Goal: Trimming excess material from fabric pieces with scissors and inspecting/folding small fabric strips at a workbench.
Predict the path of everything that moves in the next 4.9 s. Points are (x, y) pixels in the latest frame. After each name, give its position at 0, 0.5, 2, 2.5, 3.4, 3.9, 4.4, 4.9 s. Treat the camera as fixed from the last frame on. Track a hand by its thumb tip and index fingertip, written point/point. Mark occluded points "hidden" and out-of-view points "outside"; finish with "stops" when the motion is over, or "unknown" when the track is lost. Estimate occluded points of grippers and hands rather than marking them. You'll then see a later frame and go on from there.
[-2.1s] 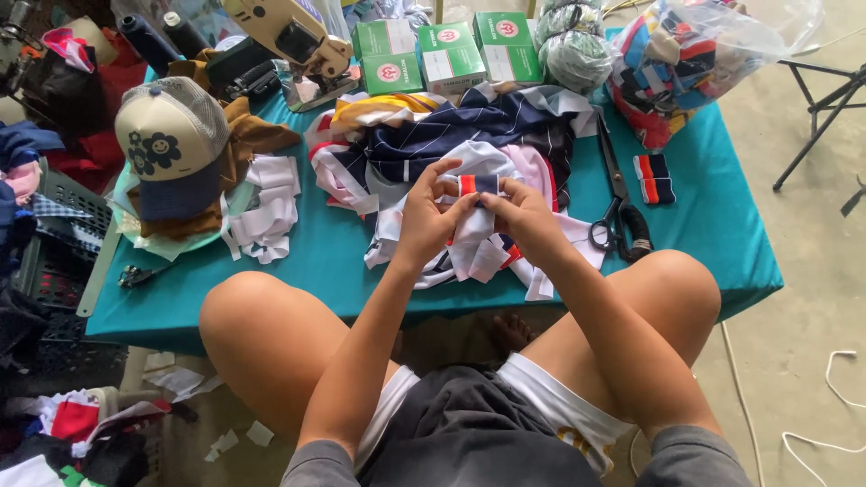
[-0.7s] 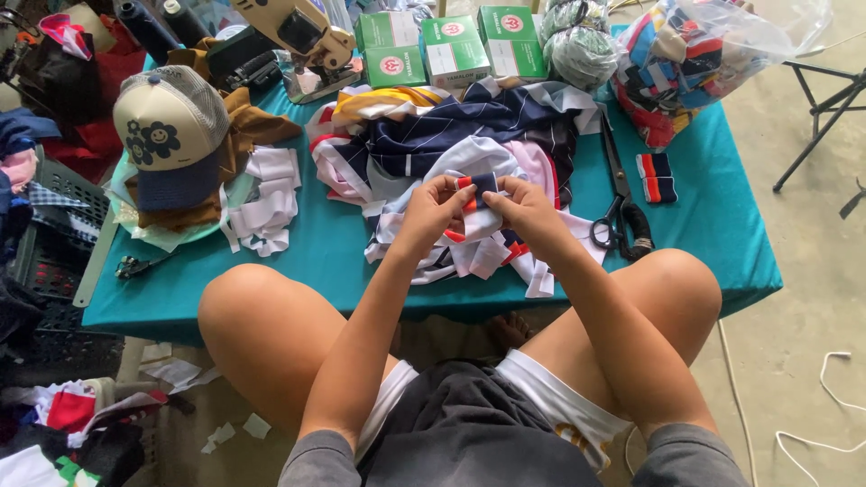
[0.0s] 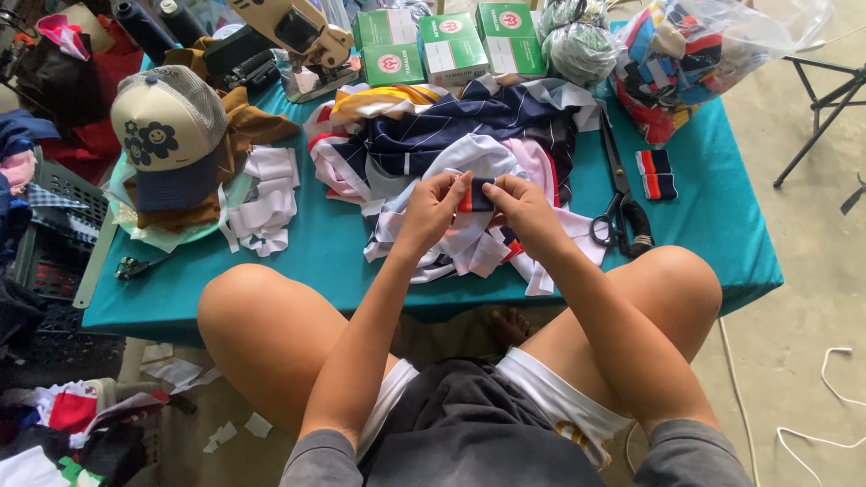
left hand: (468, 176)/(470, 196) (472, 176)/(468, 200) (477, 194)/(481, 173) (476, 190)/(474, 164) (481, 186)/(477, 182) (466, 179)/(467, 189) (476, 183)/(465, 177) (475, 188)/(479, 192)
right hand: (483, 184)/(478, 194) (482, 184)/(476, 200) (494, 201)/(481, 188) (494, 199)/(487, 153) (489, 186)/(479, 194) (481, 193)/(478, 222) (485, 188)/(474, 195) (486, 186)/(477, 189)

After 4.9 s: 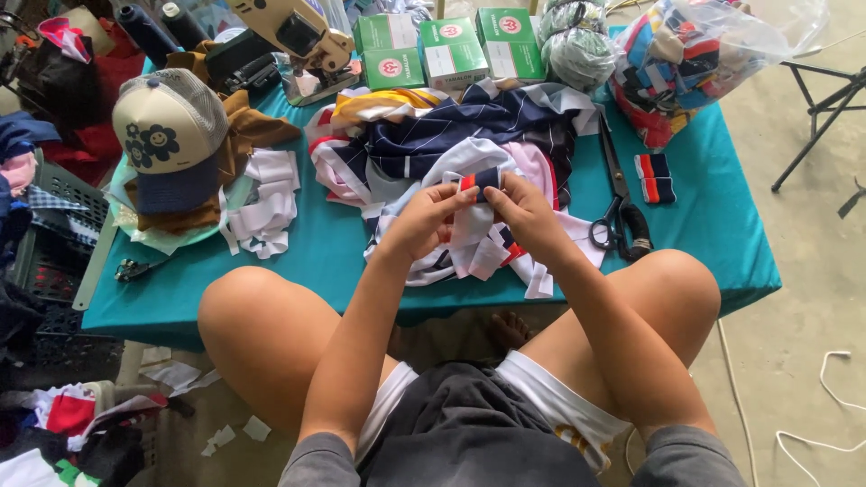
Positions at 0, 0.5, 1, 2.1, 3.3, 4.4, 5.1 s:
left hand: (475, 190)/(479, 194) (464, 183)/(464, 180) (469, 187)/(465, 173) (476, 189)/(476, 176) (476, 185)/(479, 185) (474, 189)/(475, 178) (474, 197)/(470, 187)
right hand: (486, 188)/(477, 191) (498, 177)/(480, 186) (486, 191)/(480, 182) (490, 197)/(473, 161) (492, 185)/(485, 186) (486, 190)/(479, 194) (482, 197)/(479, 197)

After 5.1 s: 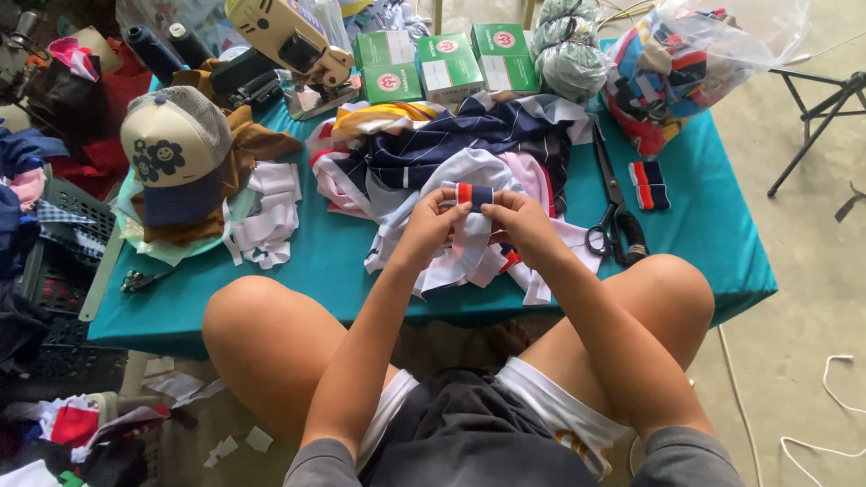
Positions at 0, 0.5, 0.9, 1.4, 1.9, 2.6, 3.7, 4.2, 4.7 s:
left hand: (472, 205)/(468, 196) (457, 179)/(471, 175) (466, 174)/(467, 167) (470, 187)/(481, 198) (469, 188)/(470, 186) (468, 190)/(469, 183) (453, 179)/(469, 166) (469, 189)/(474, 186) (468, 189)/(469, 187)
right hand: (479, 205)/(476, 205) (500, 196)/(483, 182) (497, 175)/(483, 149) (484, 196)/(480, 194) (485, 196)/(476, 190) (484, 195)/(476, 189) (509, 195)/(490, 176) (487, 193)/(472, 187) (486, 195)/(477, 201)

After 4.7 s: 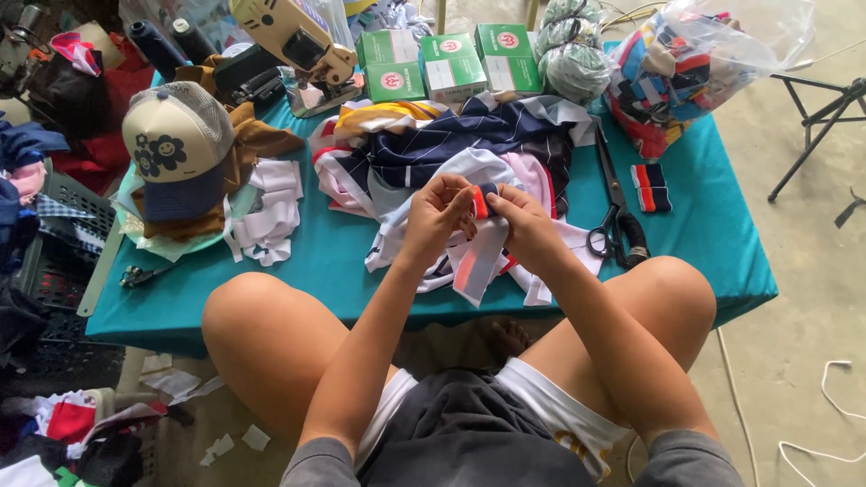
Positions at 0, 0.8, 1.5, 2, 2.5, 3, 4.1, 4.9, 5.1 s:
left hand: (470, 190)/(471, 187) (489, 204)/(483, 195) (466, 184)/(484, 171) (480, 189)/(475, 185) (481, 189)/(480, 193) (463, 179)/(473, 195) (457, 176)/(468, 186) (481, 190)/(473, 175) (481, 192)/(485, 212)
right hand: (488, 196)/(479, 201) (494, 198)/(488, 192) (517, 206)/(500, 187) (499, 193)/(491, 180) (488, 201)/(489, 176) (476, 207)/(471, 205) (489, 195)/(476, 198) (488, 196)/(481, 189) (487, 197)/(483, 196)

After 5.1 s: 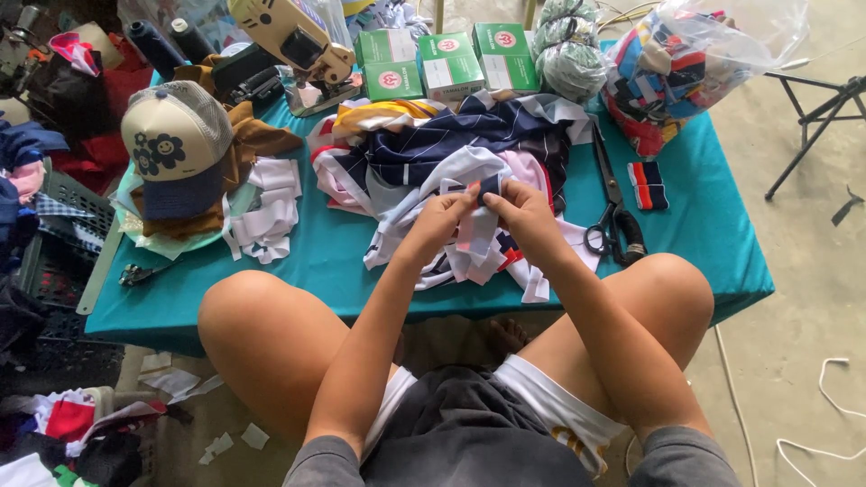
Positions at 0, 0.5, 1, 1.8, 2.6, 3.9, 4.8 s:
navy, orange and white striped fabric strip: (484, 189) (495, 196) (482, 197) (477, 208) (482, 196) (474, 191) (468, 197)
left hand: (478, 190)/(482, 210) (476, 195)/(487, 169) (472, 188)/(469, 162) (477, 197)/(478, 206) (483, 198)/(482, 197) (461, 202)/(463, 187) (459, 201)/(446, 165)
right hand: (485, 196)/(480, 194) (512, 200)/(499, 178) (507, 178)/(486, 178) (482, 196)/(476, 209) (487, 200)/(483, 197) (486, 204)/(480, 188) (482, 199)/(473, 198)

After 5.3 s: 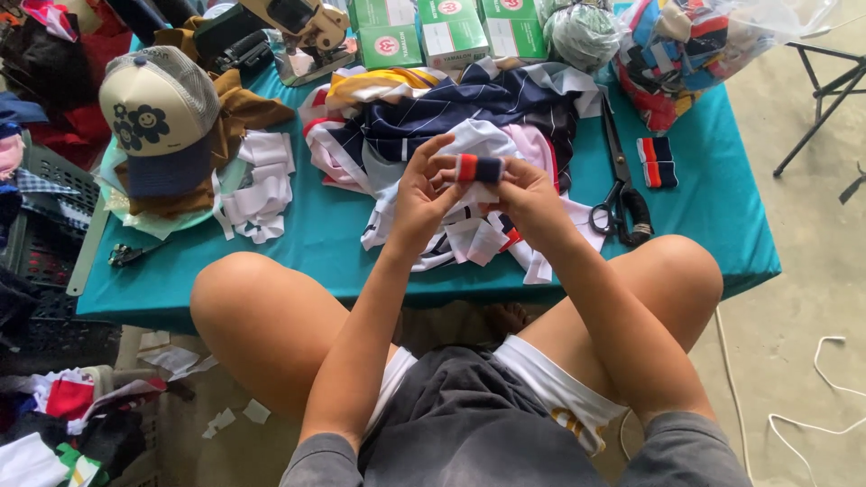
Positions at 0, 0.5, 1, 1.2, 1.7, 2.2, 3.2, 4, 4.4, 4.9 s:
navy, orange and white striped fabric strip: (480, 169) (480, 182) (484, 200) (481, 194) (486, 193) (488, 200) (603, 160) (666, 195) stops
left hand: (469, 183)/(449, 134) (465, 179)/(456, 152) (482, 184)/(484, 188) (476, 182)/(475, 178) (483, 181)/(482, 181) (483, 188)/(481, 192) (487, 192)/(488, 191) (496, 206)/(494, 209) stops
right hand: (483, 184)/(479, 167) (500, 179)/(486, 146) (491, 195)/(482, 172) (489, 196)/(481, 189) (495, 194)/(489, 188) (492, 202)/(486, 205) (615, 157)/(616, 155) (674, 191)/(672, 196) (675, 193)/(675, 200) (678, 193)/(678, 201)

